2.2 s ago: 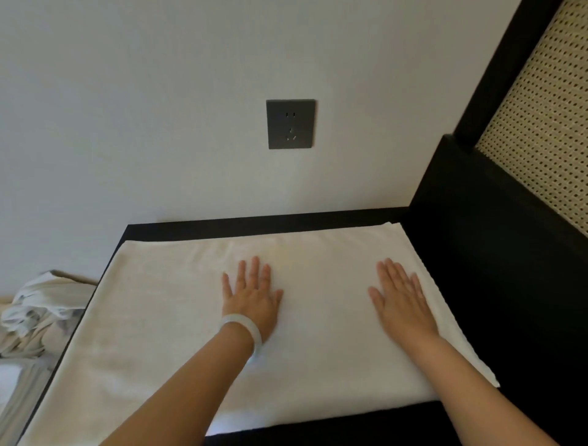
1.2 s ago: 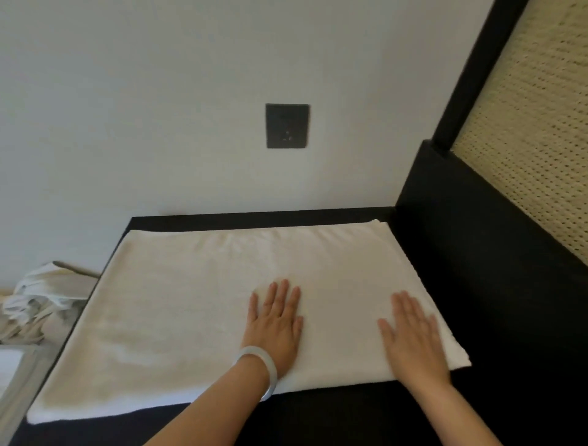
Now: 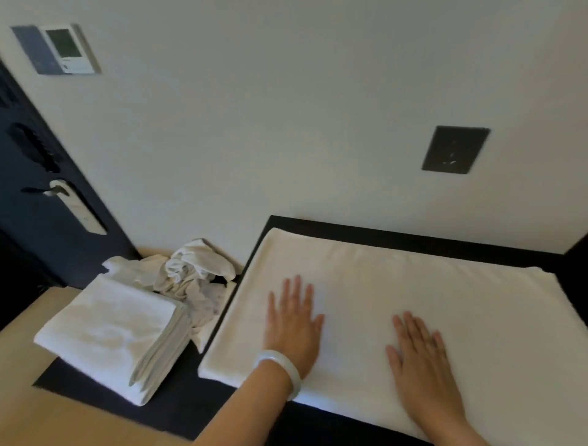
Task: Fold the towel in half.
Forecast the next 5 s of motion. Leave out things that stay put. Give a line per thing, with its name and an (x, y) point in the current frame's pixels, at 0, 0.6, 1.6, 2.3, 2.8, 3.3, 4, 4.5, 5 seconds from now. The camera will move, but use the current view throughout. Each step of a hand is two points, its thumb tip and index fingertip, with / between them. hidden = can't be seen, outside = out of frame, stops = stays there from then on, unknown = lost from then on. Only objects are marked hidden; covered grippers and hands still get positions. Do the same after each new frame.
large white towel: (390, 326) (390, 326) (394, 327) (345, 320) (340, 322) (339, 315) (332, 320) (330, 319) (332, 315)
left hand: (320, 309)/(306, 277) (347, 298)/(340, 267) (387, 326)/(375, 325) (392, 351)/(370, 343) (377, 357)/(370, 332) (430, 345)/(422, 308) (449, 392)/(442, 341) (452, 418)/(444, 349) (431, 352)/(427, 316)
right hand: (392, 349)/(398, 327) (529, 335)/(533, 310) outside/(579, 320) (381, 282)/(396, 275) (375, 288)/(379, 287) (438, 337)/(444, 306) (479, 428)/(503, 390) outside/(501, 408) (463, 360)/(478, 324)

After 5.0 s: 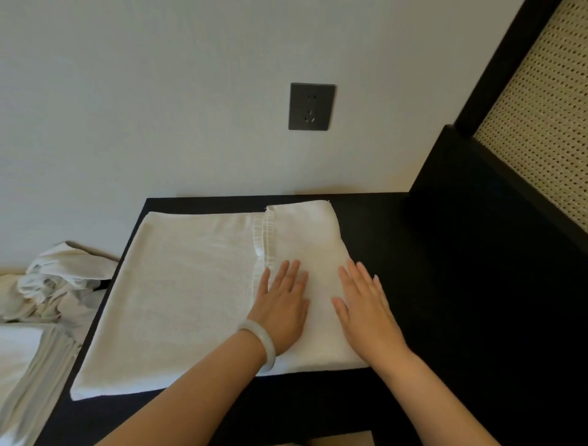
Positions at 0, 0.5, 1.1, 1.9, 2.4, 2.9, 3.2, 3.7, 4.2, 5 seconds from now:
large white towel: (230, 290) (230, 290) (237, 296) (236, 295) (234, 296) (234, 296) (234, 296) (234, 296) (252, 292) (277, 291)
left hand: (310, 295)/(306, 264) (301, 231)/(292, 207) (282, 227)/(252, 230) (278, 230)/(268, 205) (305, 236)/(292, 214) (302, 235)/(290, 213) (301, 237)/(288, 217) (277, 280)/(274, 257) (151, 296)/(124, 274) (268, 231)/(266, 215)
right hand: (335, 294)/(344, 261) (312, 235)/(324, 213) (311, 202)/(310, 210) (305, 197)/(311, 202) (309, 227)/(309, 212) (311, 207)/(319, 193) (310, 232)/(320, 210) (305, 294)/(320, 263) (254, 276)/(267, 247) (317, 247)/(308, 241)

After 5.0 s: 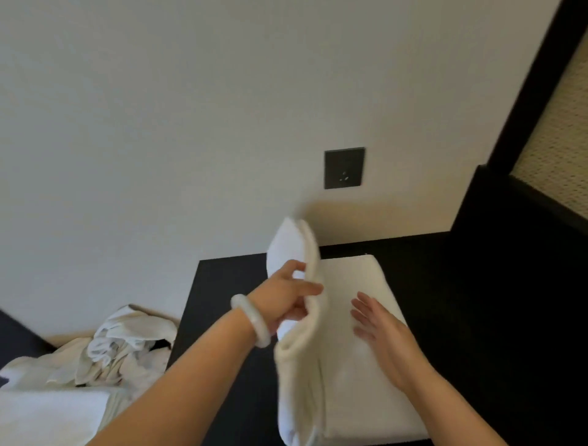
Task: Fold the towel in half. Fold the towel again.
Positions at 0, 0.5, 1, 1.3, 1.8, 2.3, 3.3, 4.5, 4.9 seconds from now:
large white towel: (331, 349) (362, 350) (327, 356) (322, 356) (319, 352) (306, 353) (316, 350) stops
left hand: (320, 292)/(314, 275) (352, 325)/(350, 293) (355, 393)/(320, 348) (252, 321)/(244, 302) (248, 314)/(228, 311) (197, 322)/(181, 324) (224, 301)/(233, 302) (220, 342)/(206, 331) (224, 342)/(229, 340)
right hand: (367, 302)/(355, 295) (396, 332)/(403, 327) (340, 305)/(318, 295) (351, 295)/(349, 288) (369, 277)/(374, 279) (411, 278)/(423, 273) (366, 278)/(368, 284) (269, 319)/(256, 308) (269, 316)/(258, 296)

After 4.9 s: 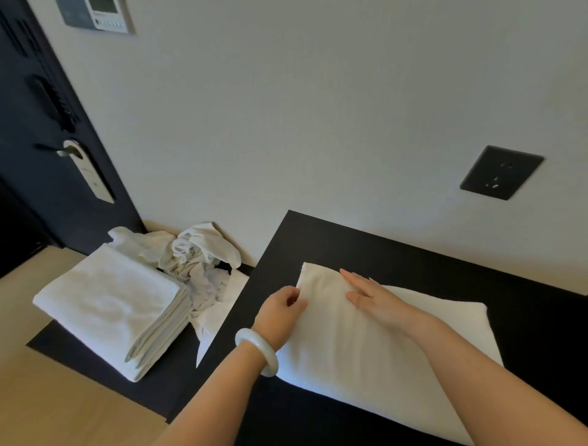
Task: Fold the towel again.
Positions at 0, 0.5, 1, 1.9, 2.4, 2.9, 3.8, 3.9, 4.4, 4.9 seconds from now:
left hand: (304, 298)/(308, 297) (311, 288)/(306, 287) (326, 310)/(327, 306) (305, 323)/(304, 339) (291, 313)/(284, 337) (379, 329)/(377, 287) (445, 316)/(435, 307) (450, 309)/(442, 309) (455, 310)/(445, 310) (457, 312)/(440, 314)
right hand: (348, 293)/(341, 269) (322, 278)/(324, 267) (327, 275)/(326, 264) (330, 272)/(330, 259) (301, 268)/(311, 254) (386, 287)/(399, 261) (485, 377)/(476, 371) (484, 381)/(473, 371) (496, 388)/(483, 411) (490, 373)/(500, 401)

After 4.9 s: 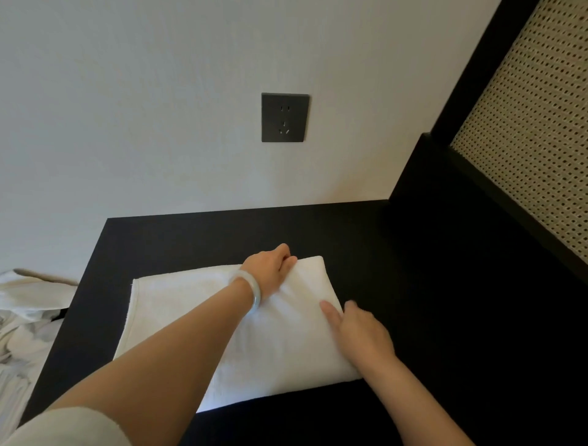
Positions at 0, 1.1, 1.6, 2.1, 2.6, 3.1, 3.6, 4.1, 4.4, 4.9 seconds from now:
large white towel: (237, 331) (246, 326) (240, 329) (240, 329) (240, 329) (240, 329) (240, 329) (243, 333) (243, 321) (238, 303)
left hand: (293, 256)/(284, 263) (213, 256)/(202, 272) (232, 292)/(238, 269) (162, 285)/(154, 260) (140, 311)/(129, 283) (142, 354)/(150, 312) (195, 305)/(193, 273) (143, 311)/(121, 318) (152, 303)/(147, 317) (156, 285)/(160, 293)
right hand: (324, 296)/(340, 313) (290, 246)/(295, 261) (238, 291)/(240, 277) (313, 255)/(323, 236) (317, 272)/(333, 251) (312, 324)/(315, 288) (271, 287)/(276, 257) (324, 280)/(338, 287) (314, 275)/(319, 285) (306, 246)/(309, 248)

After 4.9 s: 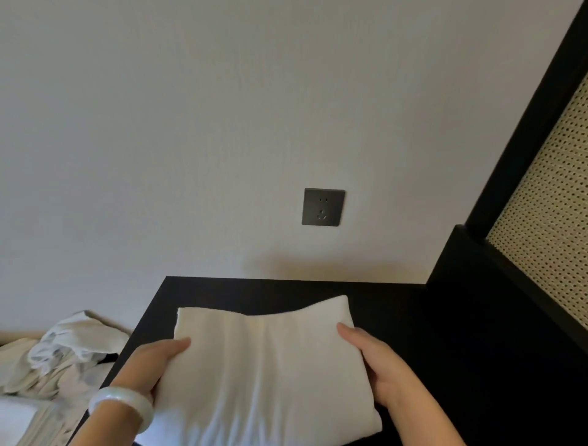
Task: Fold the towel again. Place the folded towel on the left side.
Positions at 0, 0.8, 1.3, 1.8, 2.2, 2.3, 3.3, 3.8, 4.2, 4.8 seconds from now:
large white towel: (262, 377) outside outside outside outside outside outside stops
small crumpled white towel: hidden (117, 411) (117, 411) (117, 411) (117, 411) (117, 411) (117, 411) (117, 411) (115, 416) (69, 394)
left hand: (194, 346)/(195, 355) outside outside outside outside outside outside outside/(12, 423) outside/(83, 434) (61, 388)/(82, 379)
right hand: (333, 327)/(337, 329) outside outside outside outside outside/(3, 444) outside outside/(58, 442) outside (75, 364)/(96, 368)

